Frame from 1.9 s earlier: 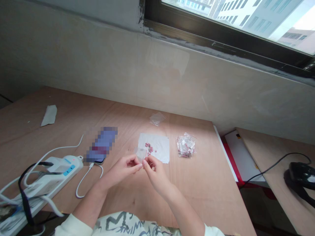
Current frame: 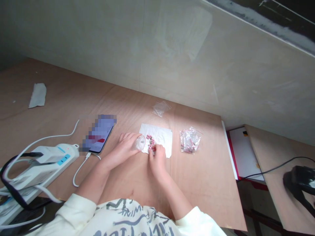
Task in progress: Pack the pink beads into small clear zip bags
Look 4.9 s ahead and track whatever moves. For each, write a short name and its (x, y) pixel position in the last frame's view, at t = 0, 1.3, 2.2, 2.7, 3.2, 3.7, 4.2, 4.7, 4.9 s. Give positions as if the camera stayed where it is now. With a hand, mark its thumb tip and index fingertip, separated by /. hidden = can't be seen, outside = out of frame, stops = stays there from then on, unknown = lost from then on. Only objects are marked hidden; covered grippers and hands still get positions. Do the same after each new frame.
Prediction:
left hand: (141, 148)/(143, 136) (141, 147)/(142, 137) (144, 146)/(144, 133) (143, 146)/(144, 135) (141, 148)/(144, 135) (142, 147)/(144, 134) (143, 148)/(146, 135) (145, 148)/(149, 134) (143, 147)/(142, 129)
right hand: (152, 150)/(151, 150) (151, 147)/(149, 146) (149, 143)/(148, 140) (153, 145)/(151, 145) (153, 145)/(151, 143) (154, 146)/(151, 146) (156, 145)/(154, 144) (147, 142)/(145, 141) (150, 141)/(149, 141)

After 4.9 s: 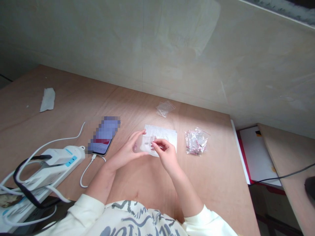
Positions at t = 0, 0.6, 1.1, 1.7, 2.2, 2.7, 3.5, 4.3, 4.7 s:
small clear zip bag: (145, 144) (151, 146) (142, 143) (143, 141) (140, 144) (143, 142) (152, 146) (151, 144) (155, 145)
left hand: (146, 150)/(145, 131) (142, 144)/(146, 142) (132, 142)/(134, 140) (133, 141)/(135, 139) (129, 146)/(131, 143) (133, 143)/(134, 140) (150, 147)/(150, 146) (150, 139)/(151, 137) (150, 140)/(150, 141)
right hand: (153, 143)/(153, 143) (160, 147)/(159, 145) (154, 145)/(152, 143) (157, 143)/(154, 143) (158, 140)/(155, 137) (162, 134)/(160, 135) (165, 147)/(161, 142) (162, 142)/(161, 134) (163, 140)/(163, 144)

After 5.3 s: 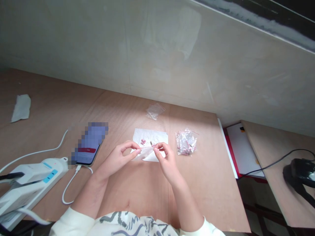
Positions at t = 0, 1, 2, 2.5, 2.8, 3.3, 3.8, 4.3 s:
small clear zip bag: (147, 153) (144, 159) (144, 154) (188, 139) stops
small clear zip bag: (155, 111) (155, 111) (155, 111) (155, 111) (155, 109) (153, 112) (147, 154) (135, 165)
left hand: (141, 150)/(141, 152) (141, 159)/(141, 162) (146, 147)/(145, 153) (127, 145)/(126, 151) (126, 148)/(126, 154) (125, 147)/(126, 153) (141, 158)/(140, 162) (138, 176)/(131, 177)
right hand: (156, 148)/(155, 151) (147, 160)/(148, 162) (147, 155)/(145, 156) (190, 136)/(198, 132) (151, 119)/(152, 112) (156, 115)/(153, 115) (157, 154)/(158, 152) (133, 173)/(134, 180)

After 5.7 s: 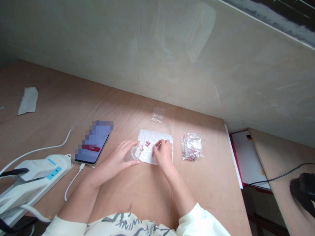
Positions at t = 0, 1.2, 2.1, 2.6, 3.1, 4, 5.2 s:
small clear zip bag: (136, 151) (137, 156) (140, 155) stops
right hand: (156, 146)/(156, 145) (153, 154)/(151, 155) (154, 153)/(153, 151) (154, 152)/(154, 149) (158, 150)/(156, 150) (159, 151)/(157, 152) (156, 149)/(154, 148)

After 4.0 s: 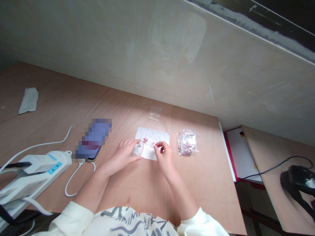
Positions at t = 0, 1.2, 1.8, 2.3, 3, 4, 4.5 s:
small clear zip bag: (138, 148) (137, 147) (137, 147) (137, 147) (143, 155) (147, 153) (149, 157)
left hand: (142, 155)/(142, 142) (140, 154)/(140, 140) (140, 154)/(139, 140) (142, 152)/(141, 140) (138, 149)/(141, 146) (143, 149)/(143, 152) (147, 154)/(147, 157)
right hand: (155, 146)/(154, 147) (153, 144)/(151, 144) (151, 145)/(149, 145) (141, 150)/(141, 145) (152, 148)/(150, 149) (153, 152)/(153, 154) (152, 156)/(154, 159)

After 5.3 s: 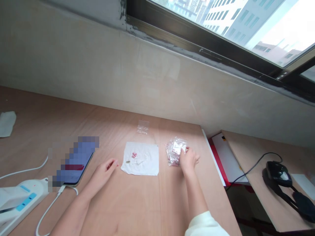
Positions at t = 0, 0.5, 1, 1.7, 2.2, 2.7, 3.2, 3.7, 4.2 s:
small clear zip bag: (143, 127) (142, 127) (132, 162) (127, 187) (126, 181) (124, 172) (112, 163) (114, 164) (118, 163)
left hand: (120, 161)/(118, 168) (118, 163)/(117, 172) (123, 161)/(127, 161) (132, 193)/(128, 197) (125, 178)/(119, 185) (123, 180)/(131, 162) (116, 169)/(114, 156) (117, 170)/(117, 159) (121, 169)/(120, 158)
right hand: (184, 148)/(186, 148) (142, 132)/(141, 131) (143, 155)/(142, 158) (129, 189)/(133, 196) (134, 184)/(136, 188) (134, 172)/(132, 173) (131, 162)/(128, 162) (128, 160)/(127, 160) (136, 155)/(134, 153)

